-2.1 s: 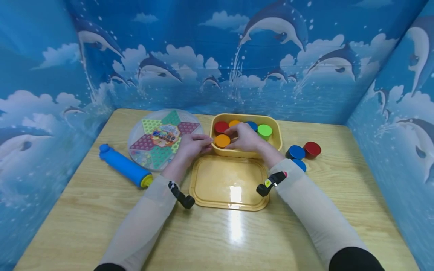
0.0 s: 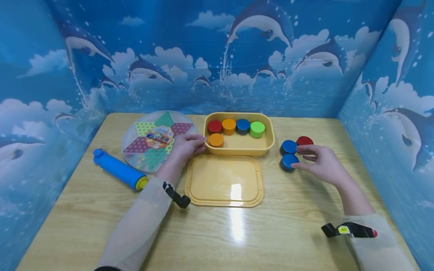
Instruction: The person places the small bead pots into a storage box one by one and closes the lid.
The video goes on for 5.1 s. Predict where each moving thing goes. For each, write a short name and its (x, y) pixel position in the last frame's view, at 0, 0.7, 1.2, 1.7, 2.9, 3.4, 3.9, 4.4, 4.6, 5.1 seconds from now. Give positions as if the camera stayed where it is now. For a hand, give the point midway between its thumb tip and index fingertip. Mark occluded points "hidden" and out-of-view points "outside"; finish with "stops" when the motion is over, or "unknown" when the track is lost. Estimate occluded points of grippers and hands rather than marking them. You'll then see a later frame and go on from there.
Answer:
light blue-lidded bead pot: (290, 163) (289, 163) (290, 158) (277, 143) (235, 136) (231, 139) stops
right hand: (294, 157) (289, 161) (290, 157) (275, 142) (234, 137) (231, 139) (239, 136) (266, 133) (278, 132) (305, 131)

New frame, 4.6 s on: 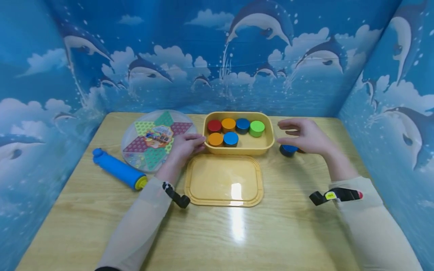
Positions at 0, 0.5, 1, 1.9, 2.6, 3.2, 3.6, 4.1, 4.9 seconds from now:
red-lidded bead pot: (304, 143) (304, 143) (305, 143) (308, 138) (287, 127) (261, 130) (249, 135) (246, 138) (245, 140)
right hand: (277, 131) (305, 130) (308, 140) (307, 135) (286, 126) (259, 128) (248, 135) (245, 139) (255, 135)

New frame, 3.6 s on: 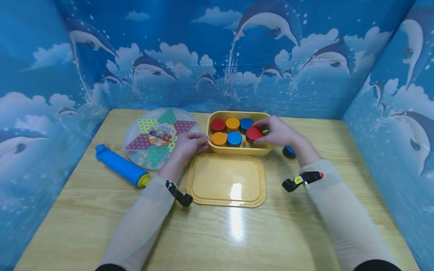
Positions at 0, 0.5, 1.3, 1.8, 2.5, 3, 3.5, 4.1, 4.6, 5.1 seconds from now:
dark blue-lidded bead pot: (290, 151) (290, 151) (290, 151) (290, 151) (293, 149) (295, 144) (285, 132) (267, 135) (266, 138) (264, 138)
right hand: (252, 135) (249, 139) (260, 135) (284, 137) (291, 147) (294, 143) (283, 131) (265, 134) (263, 138) (262, 139)

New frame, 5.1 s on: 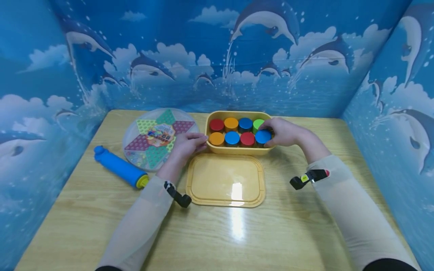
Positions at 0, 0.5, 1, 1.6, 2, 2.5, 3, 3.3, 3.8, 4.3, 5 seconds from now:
yellow storage box lid: (226, 180) (226, 180) (226, 180) (226, 180) (226, 180) (226, 180) (226, 180) (225, 182) (232, 173) (237, 154) (241, 127)
left hand: (206, 137) (206, 136) (205, 136) (205, 136) (202, 137) (188, 153) (187, 172) (188, 174) (190, 164) (195, 148) (192, 126)
right hand: (261, 138) (260, 139) (259, 139) (262, 135) (269, 138) (273, 156) (264, 178) (264, 180) (277, 170) (277, 152) (291, 123)

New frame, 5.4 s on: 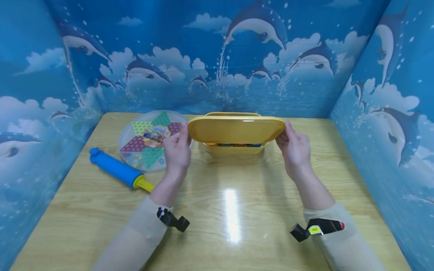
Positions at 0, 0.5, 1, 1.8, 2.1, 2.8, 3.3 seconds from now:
left hand: (188, 134) (193, 121) (200, 130) (205, 127) (208, 127) (208, 133) (208, 129)
right hand: (280, 121) (284, 117) (277, 132) (265, 129) (262, 127) (260, 134) (261, 131)

